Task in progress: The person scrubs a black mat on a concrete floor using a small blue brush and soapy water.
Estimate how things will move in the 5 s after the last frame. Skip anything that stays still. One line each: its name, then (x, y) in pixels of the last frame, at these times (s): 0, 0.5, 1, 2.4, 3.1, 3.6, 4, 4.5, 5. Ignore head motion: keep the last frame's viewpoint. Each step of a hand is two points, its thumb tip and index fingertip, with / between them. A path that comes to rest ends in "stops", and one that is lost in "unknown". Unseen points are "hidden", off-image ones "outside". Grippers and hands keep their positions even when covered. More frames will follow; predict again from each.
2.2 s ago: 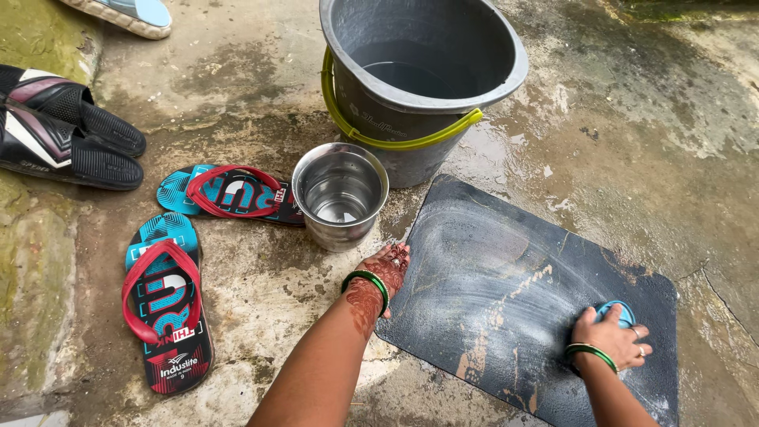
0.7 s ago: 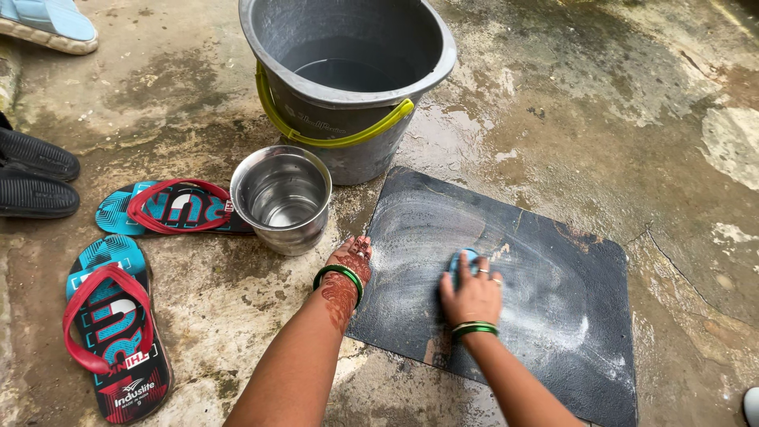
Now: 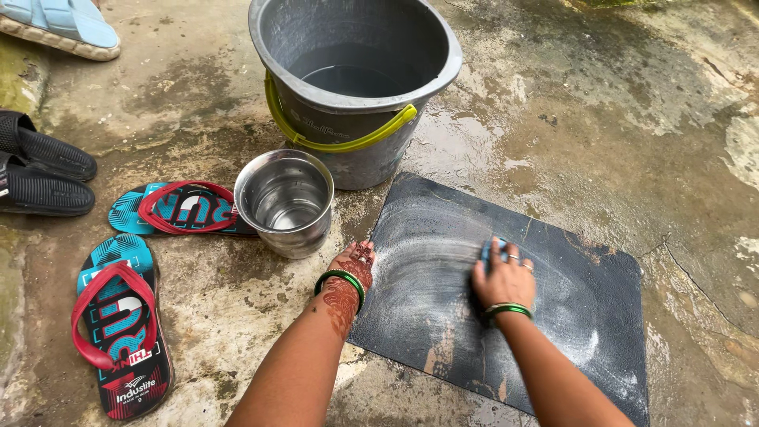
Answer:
small blue oval scrub brush: (496, 257) (568, 309) (393, 270) (391, 269) (524, 269) (499, 283) (406, 253) (439, 219) (541, 231)
left hand: (348, 263)/(354, 244) (354, 274)/(361, 250) (369, 275)/(376, 249) (368, 282)/(377, 249) (365, 264)/(368, 249) (378, 291)/(388, 239) (390, 265)/(396, 229) (395, 290)/(395, 224) (393, 288)/(398, 221)
right hand: (480, 262)/(497, 240) (548, 303)/(577, 294) (372, 290)/(385, 253) (372, 289)/(382, 252) (503, 273)/(523, 249) (476, 282)/(506, 265) (390, 277)/(395, 249) (424, 232)/(430, 203) (522, 237)/(538, 214)

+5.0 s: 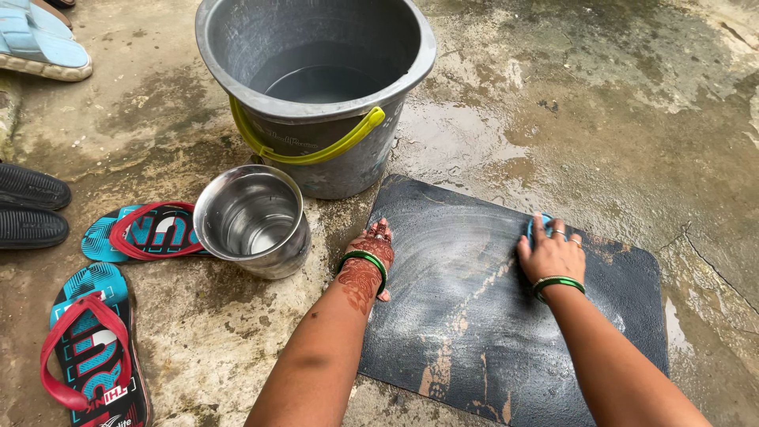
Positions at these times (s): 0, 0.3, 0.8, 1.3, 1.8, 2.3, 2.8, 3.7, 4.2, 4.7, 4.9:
small blue oval scrub brush: (542, 232) (595, 261) (513, 228) (407, 193) (387, 221) (396, 271) (427, 304) stops
left hand: (384, 302)/(388, 229) (382, 305)/(387, 230) (385, 306)/(376, 232) (380, 308)/(373, 236) (378, 303)/(367, 246) (356, 284)/(360, 266) (376, 275)/(399, 238) (435, 241)/(445, 224) (468, 205)/(459, 208) (433, 238)/(428, 239) (418, 242)/(416, 236)
right hand: (522, 240)/(538, 213) (574, 263)/(598, 244) (489, 229)/(521, 214) (394, 217)/(399, 179) (388, 253)/(371, 216) (399, 308)/(376, 267) (467, 329)/(441, 294) (513, 318)/(490, 271) (528, 311)/(512, 271) (479, 291)/(488, 279) (440, 302)/(434, 268)

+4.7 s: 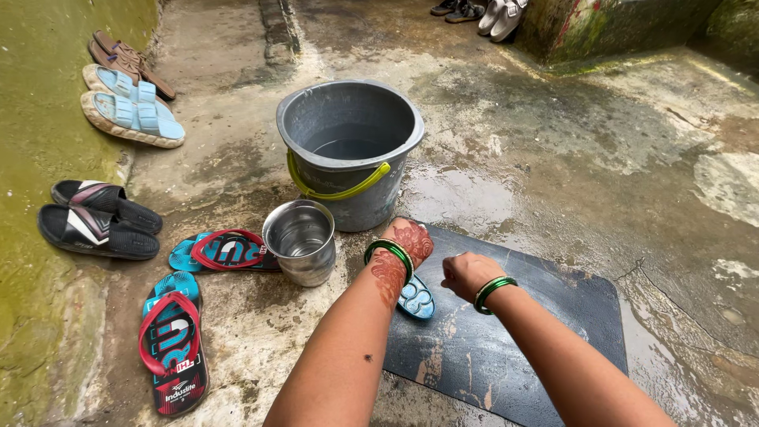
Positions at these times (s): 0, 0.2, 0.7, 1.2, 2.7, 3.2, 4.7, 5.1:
small blue oval scrub brush: (413, 297) (413, 297) (405, 288) (447, 273) (533, 265) (558, 277) (391, 264) (391, 239)
left hand: (412, 247)/(410, 249) (404, 254)/(404, 252) (393, 275)/(395, 260) (419, 300)/(409, 264) (421, 314)/(403, 253) (420, 310)/(391, 250) (410, 306)/(378, 261) (408, 302)/(384, 263)
right hand: (445, 285)/(453, 278) (419, 296)/(416, 273) (396, 314)/(395, 284) (439, 289)/(452, 265) (518, 276)/(530, 257) (541, 279)/(562, 270) (393, 286)/(381, 262) (389, 257)/(380, 236)

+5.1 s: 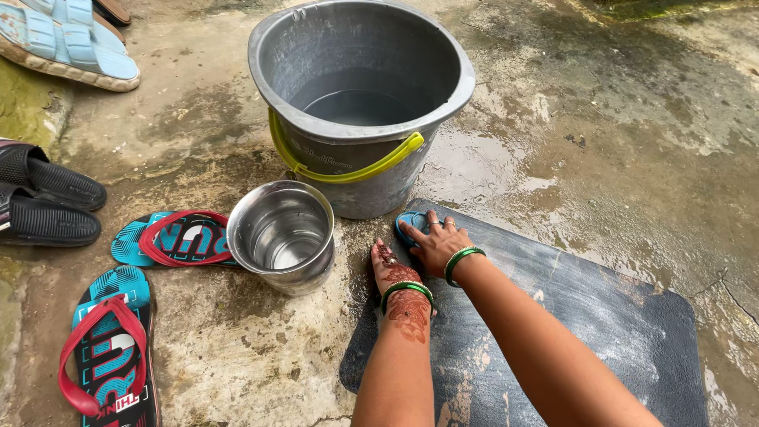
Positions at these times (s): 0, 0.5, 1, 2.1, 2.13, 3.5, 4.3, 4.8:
small blue oval scrub brush: (415, 230) (428, 209) (473, 228) (466, 227) (456, 226) (405, 255) (413, 271) (520, 288)
left hand: (430, 308)/(400, 256) (426, 325)/(391, 254) (432, 318)/(390, 255) (417, 326)/(388, 251) (417, 327)/(388, 251) (389, 317)/(377, 276) (386, 324)/(374, 278) (391, 344)/(374, 277)
right hand: (410, 253)/(399, 223) (417, 228)/(413, 200) (462, 245)/(464, 217) (446, 240)/(460, 214) (439, 241)/(451, 214) (397, 274)/(394, 242) (399, 292)/(403, 256) (498, 295)/(516, 266)

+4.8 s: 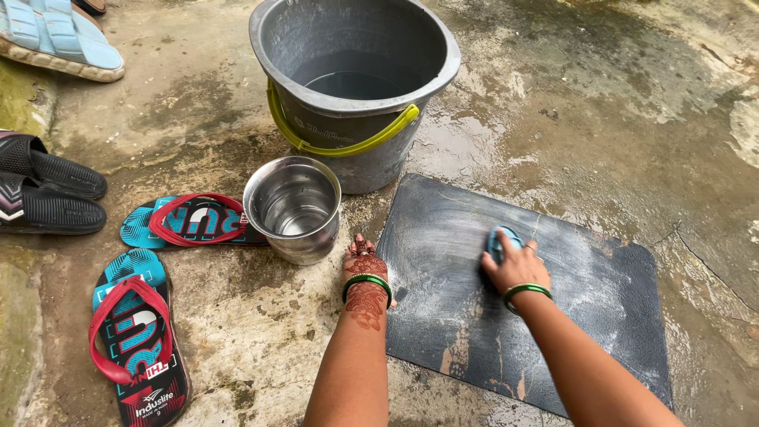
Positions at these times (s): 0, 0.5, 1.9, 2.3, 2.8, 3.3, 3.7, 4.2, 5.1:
small blue oval scrub brush: (504, 247) (561, 272) (481, 245) (562, 268) (456, 265) (407, 260) (408, 225) (416, 195) (537, 227)
left hand: (391, 306)/(371, 248) (394, 307)/(374, 249) (390, 309)/(378, 252) (396, 308)/(380, 243) (372, 289)/(393, 249) (375, 286)/(390, 252) (391, 277)/(392, 252) (383, 267)/(383, 236) (386, 285)/(384, 231)
right hand: (485, 254)/(500, 229) (537, 272)/(564, 255) (462, 255)/(476, 230) (539, 270)/(565, 252) (438, 281)/(448, 250) (398, 284)/(395, 250) (399, 243)/(398, 214) (402, 209)/(409, 182) (517, 229)/(537, 211)

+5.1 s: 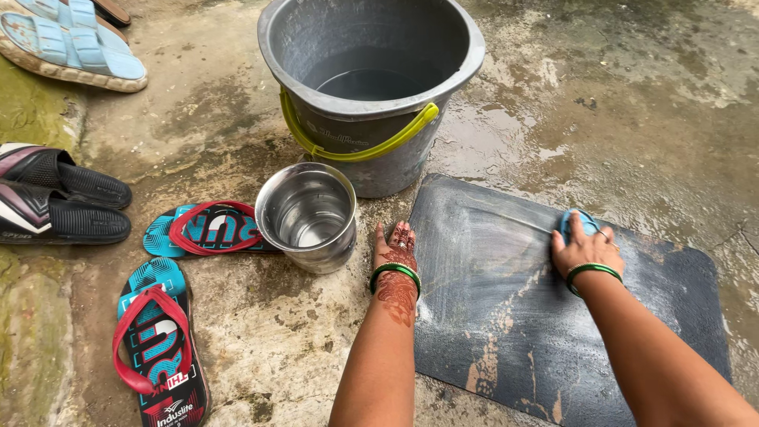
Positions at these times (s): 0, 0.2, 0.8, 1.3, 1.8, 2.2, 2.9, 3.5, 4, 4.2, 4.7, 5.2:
small blue oval scrub brush: (579, 229) (608, 251) (437, 252) (519, 283) (496, 287) (458, 300) (408, 307) (424, 254) (426, 294) (437, 295) (582, 310) (473, 292)
left hand: (411, 293)/(408, 235) (419, 320)/(412, 238) (419, 322)/(401, 248) (406, 323)/(413, 259) (437, 343)/(438, 280) (413, 310)/(404, 280) (389, 315)/(379, 301) (393, 316)/(385, 256) (398, 292)/(412, 260) (411, 302)/(422, 266) (417, 299)/(426, 280) (393, 306)/(411, 274)
right hand: (556, 231)/(578, 210) (575, 245)/(604, 227) (425, 272)/(435, 239) (500, 290)/(524, 260) (483, 306)/(504, 263) (446, 330)/(465, 259) (403, 334)/(392, 287) (411, 273)/(404, 243) (408, 324)/(408, 292) (414, 322)/(417, 288) (558, 319)/(581, 291) (453, 308)/(471, 276)

